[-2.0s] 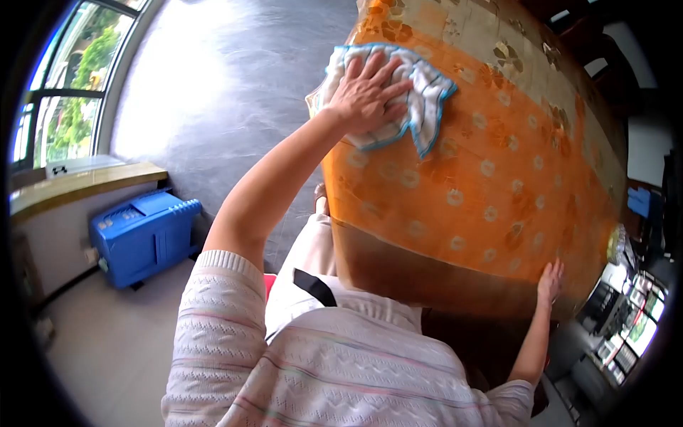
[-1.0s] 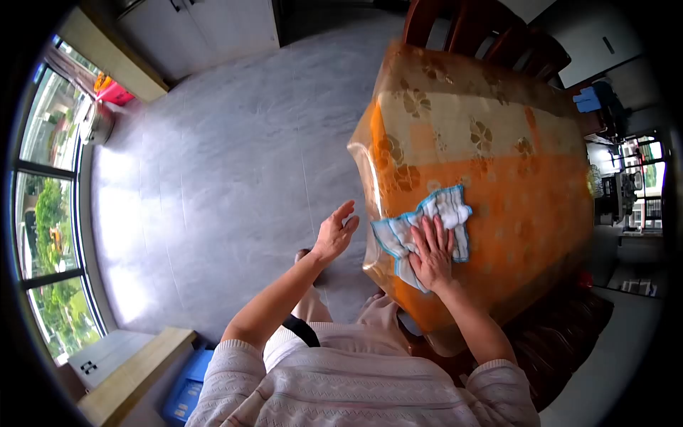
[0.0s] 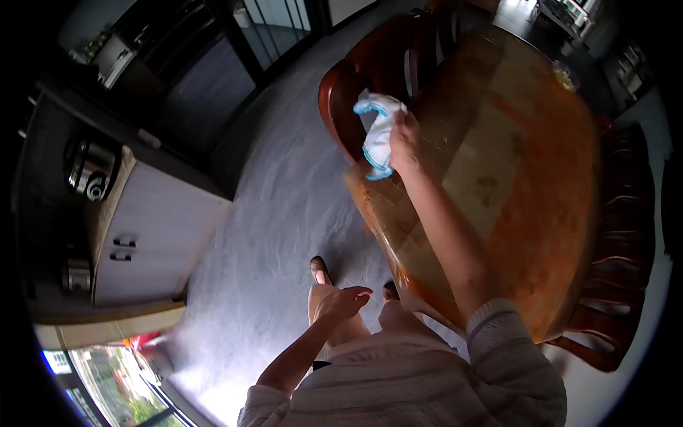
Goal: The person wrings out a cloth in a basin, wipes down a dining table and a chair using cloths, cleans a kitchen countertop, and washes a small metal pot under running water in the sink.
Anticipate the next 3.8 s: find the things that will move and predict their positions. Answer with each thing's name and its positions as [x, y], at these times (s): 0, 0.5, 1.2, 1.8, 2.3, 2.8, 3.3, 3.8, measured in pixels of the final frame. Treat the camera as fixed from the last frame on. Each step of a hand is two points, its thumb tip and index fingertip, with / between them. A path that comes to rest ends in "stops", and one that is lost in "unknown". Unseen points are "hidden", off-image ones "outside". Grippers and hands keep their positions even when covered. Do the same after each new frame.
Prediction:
white cloth with blue trim: [380, 131] [356, 106] [422, 56] [412, 30] [422, 114] [396, 147] [402, 19] [450, 13]
left hand: [367, 297]/[370, 290] [285, 181]/[289, 178] [349, 64]/[351, 56] [349, 61]/[351, 55] [346, 55]/[354, 52] [344, 66]/[349, 58] [278, 75]/[286, 70] [274, 69]/[279, 67]
right hand: [391, 115]/[387, 113] [360, 97]/[362, 87] [425, 41]/[429, 42] [391, 40]/[399, 25] [448, 98]/[439, 96] [398, 134]/[395, 131] [404, 14]/[406, 14] outside/[458, 2]

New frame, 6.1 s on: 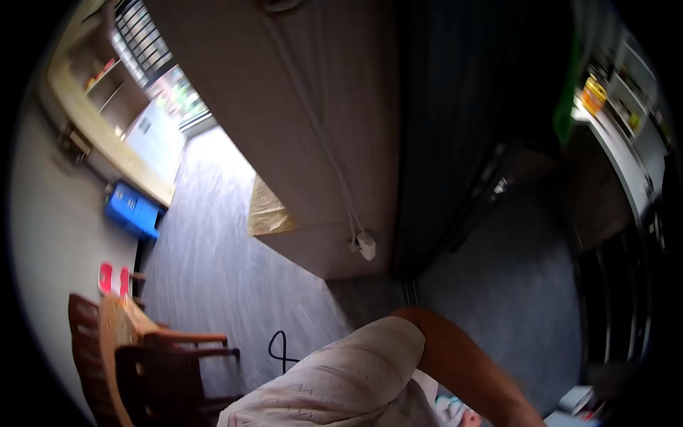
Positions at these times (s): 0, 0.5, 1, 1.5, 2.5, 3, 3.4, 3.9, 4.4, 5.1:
white cloth with blue trim: [449, 411] [491, 349] hidden hidden [598, 250] [575, 139] [516, 87] [469, 95] [462, 96] [460, 98]
off-white dishcloth: hidden hidden hidden hidden [511, 99] [511, 99] [511, 99] [510, 101] [491, 78] [467, 71]
left hand: outside [495, 353]/[507, 350] [443, 325]/[457, 319] [516, 286]/[524, 285] [576, 191]/[578, 193] [576, 143]/[572, 135] [515, 85]/[511, 82] [475, 100]/[468, 94] [468, 102]/[462, 96] [467, 102]/[460, 98]
right hand: [467, 352]/[463, 352] [480, 308]/[477, 309] [485, 292]/[482, 293] [545, 271]/[541, 272] [606, 239]/[602, 238] [584, 131]/[578, 130] [539, 104]/[532, 96] [517, 110]/[505, 102] [490, 71]/[488, 70] [462, 68]/[456, 62]

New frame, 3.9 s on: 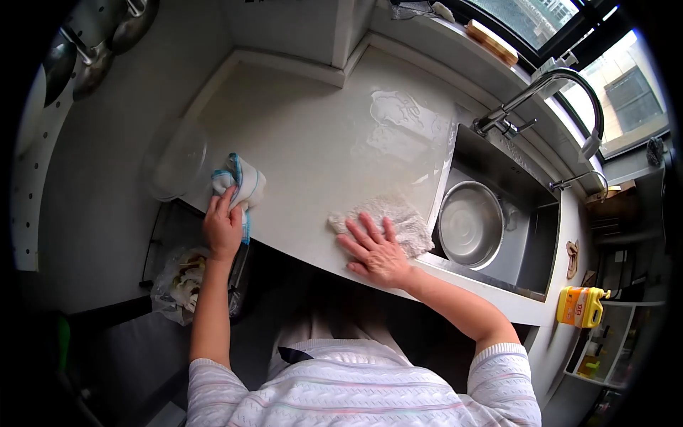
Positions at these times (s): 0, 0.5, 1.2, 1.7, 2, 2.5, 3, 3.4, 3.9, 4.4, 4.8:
off-white dishcloth: [386, 226] [437, 146] [398, 109] [452, 145] [408, 195] [443, 125] [551, 189] [524, 178] [514, 178] [528, 238] [495, 263]
left hand: [236, 204]/[233, 186] [240, 193]/[233, 178] [239, 193]/[233, 178] [238, 192]/[231, 179] [239, 192]/[233, 179] [236, 192]/[228, 179] [364, 213]/[357, 188] [378, 211]/[374, 187] [373, 212]/[370, 188] [371, 210]/[368, 188] [419, 208]/[423, 188]
right hand: [349, 264]/[344, 233] [430, 139]/[430, 132] [368, 101]/[373, 83] [454, 154]/[453, 143] [384, 212]/[380, 187] [445, 128]/[443, 125] [566, 180]/[561, 174] [511, 149]/[515, 141] [538, 173]/[531, 170] [551, 232]/[545, 227] [505, 261]/[505, 260]

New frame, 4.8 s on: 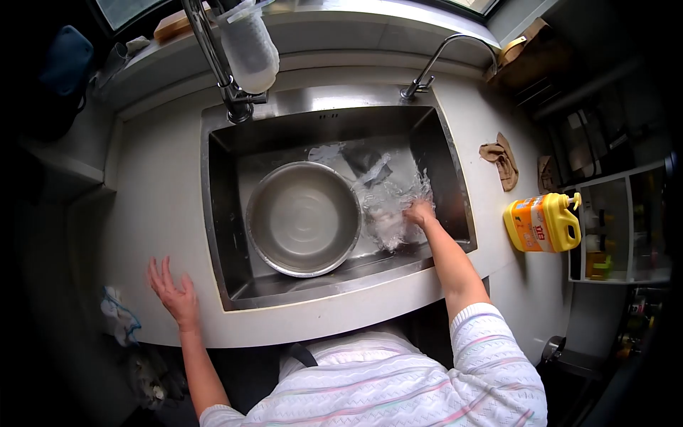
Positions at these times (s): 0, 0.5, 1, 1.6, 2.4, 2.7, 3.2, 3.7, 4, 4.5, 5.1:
off-white dishcloth: [395, 222] [396, 217] [390, 219] [402, 205] [422, 215] [410, 211] [424, 214] [409, 218] [353, 188] [255, 189] [218, 185]
round steel basin: [304, 219] [304, 219] [304, 219] [304, 219] [304, 219] [304, 219] [304, 219] [304, 219] [304, 219] [298, 212] [276, 210]
left hand: [183, 275]/[170, 258] [386, 200]/[385, 211] [392, 199]/[375, 197] [392, 195]/[384, 200] [427, 203]/[434, 202] [428, 219]/[424, 218] [438, 219]/[433, 225] [413, 228]/[411, 225] [346, 207]/[340, 200] [257, 210]/[249, 203] [219, 210]/[213, 198]
right hand: [398, 219]/[402, 215] [402, 197]/[396, 202] [407, 213]/[407, 213] [423, 192]/[423, 197] [428, 177]/[420, 176] [404, 177]/[402, 178] [431, 177]/[421, 174] [407, 181]/[402, 181] [387, 183]/[385, 185] [347, 205]/[347, 202] [347, 193]/[344, 190]

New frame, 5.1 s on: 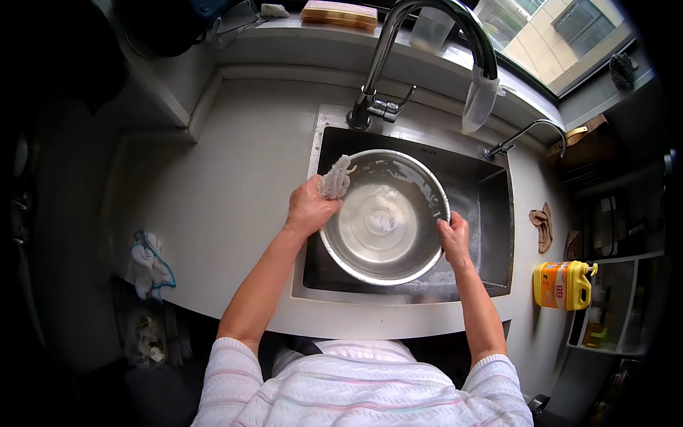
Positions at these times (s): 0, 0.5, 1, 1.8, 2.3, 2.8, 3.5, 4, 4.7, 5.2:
off-white dishcloth: [335, 178] [219, 159] [188, 166] [485, 345] [513, 360] [499, 411] [493, 417] stops
round steel basin: [382, 218] [312, 207] [280, 210] stops
small steel saucepan: [538, 405] [538, 405] [538, 405] [538, 405] [538, 405] [538, 405] [538, 405] [538, 408] [532, 342] [522, 245]
left hand: [337, 201]/[330, 188] [244, 184]/[239, 167] [209, 187]/[202, 171] [509, 345]/[507, 341] [531, 347]/[533, 345] [512, 413]/[513, 410] [505, 411]/[506, 404] [495, 402]/[495, 397] [459, 368]/[459, 363] [420, 354]/[423, 346]
right hand: [439, 221]/[435, 218] [381, 208]/[381, 209] [342, 212]/[343, 216] [501, 371]/[505, 356] [511, 400]/[513, 394] [512, 420]/[508, 421] [529, 417]/[525, 414] [530, 416]/[528, 417] [518, 399]/[519, 388] [519, 322]/[530, 310]

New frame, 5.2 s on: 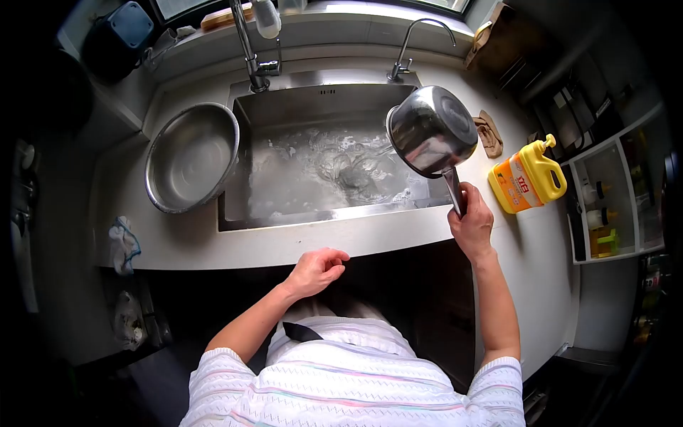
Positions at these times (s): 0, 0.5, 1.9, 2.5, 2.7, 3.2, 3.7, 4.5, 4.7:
small steel saucepan: [431, 131] [334, 169] [306, 173] [397, 165] [414, 162] [430, 155] [520, 165] [508, 155] [469, 165]
left hand: [341, 268]/[345, 259] [335, 227]/[330, 210] [275, 142]/[282, 160] [382, 135]/[393, 145] [392, 135]/[407, 144] [438, 133]/[444, 134] [544, 165]/[542, 153] [524, 159]/[525, 147] [489, 148]/[491, 153]
right hand: [455, 209]/[461, 189] [391, 250]/[371, 248] [315, 128]/[316, 127] [406, 136]/[402, 124] [442, 128]/[420, 136] [454, 140]/[438, 143] [542, 113]/[534, 118] [545, 119]/[540, 112] [476, 136]/[468, 134]

